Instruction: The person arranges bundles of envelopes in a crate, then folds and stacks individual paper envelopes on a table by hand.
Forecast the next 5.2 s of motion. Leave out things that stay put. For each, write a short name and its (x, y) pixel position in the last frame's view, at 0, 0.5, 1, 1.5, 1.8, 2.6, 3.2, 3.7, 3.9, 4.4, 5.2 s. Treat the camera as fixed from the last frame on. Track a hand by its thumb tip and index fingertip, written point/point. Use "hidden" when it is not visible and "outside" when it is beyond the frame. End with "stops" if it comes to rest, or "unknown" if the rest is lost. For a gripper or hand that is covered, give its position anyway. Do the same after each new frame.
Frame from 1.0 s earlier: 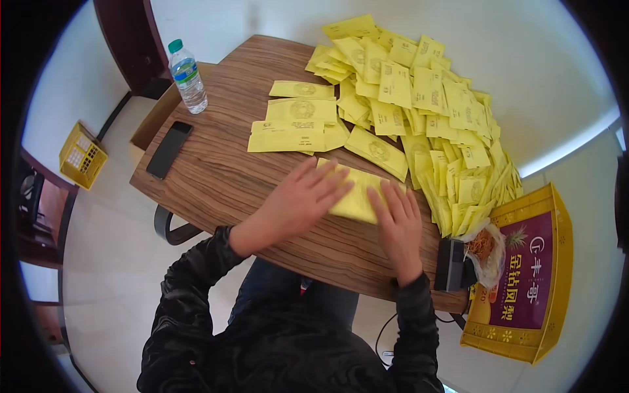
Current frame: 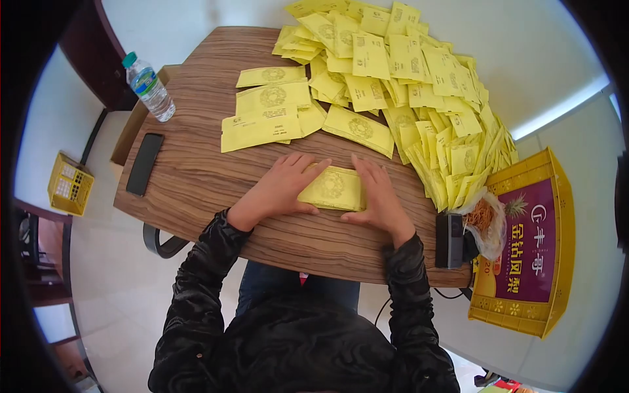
stack of yellow paper envelopes: (332, 189) (335, 189) (331, 189) (340, 177) (335, 175) (333, 183) (329, 184) (331, 184) (332, 178) (340, 173) (328, 185)
left hand: (316, 210)/(331, 160) (322, 204)/(331, 159) (308, 188)/(317, 161) (309, 185)/(313, 170) (305, 176)/(312, 169) (328, 203)/(326, 160) (320, 199)/(325, 157) (305, 197)/(315, 174) (304, 187)/(312, 167) (300, 164)/(310, 153) (297, 166)/(305, 153)
right hand: (346, 215)/(355, 158) (349, 206)/(355, 157) (357, 207)/(354, 167) (367, 194)/(368, 172) (369, 194)/(361, 181) (319, 215)/(335, 163) (342, 211)/(356, 160) (354, 207)/(350, 177) (360, 197)/(355, 174) (365, 187)/(372, 170) (361, 190)/(367, 161)

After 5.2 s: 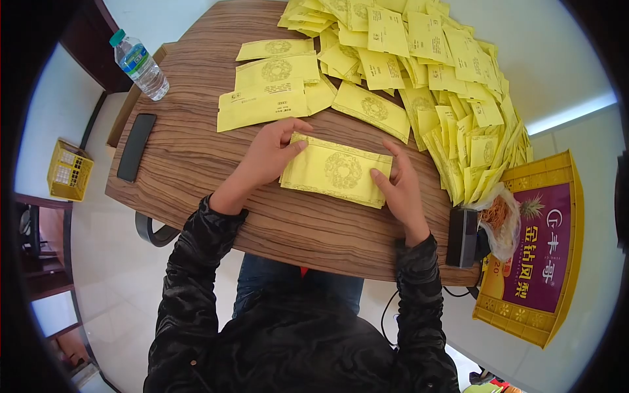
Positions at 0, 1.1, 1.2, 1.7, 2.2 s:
stack of yellow paper envelopes: (337, 171) (340, 203) (347, 213) (346, 223) (345, 216)
folded yellow paper envelope: (371, 110) (371, 110) (370, 108) (355, 158) (369, 157)
left hand: (302, 148)/(311, 134) (325, 217)/(355, 175) (327, 224)/(360, 185) (329, 232)/(358, 195) (326, 229)/(355, 192)
right hand: (374, 179)/(382, 146) (378, 159)/(389, 135) (379, 154)/(392, 131) (360, 175)/(362, 152) (372, 170)/(375, 146)

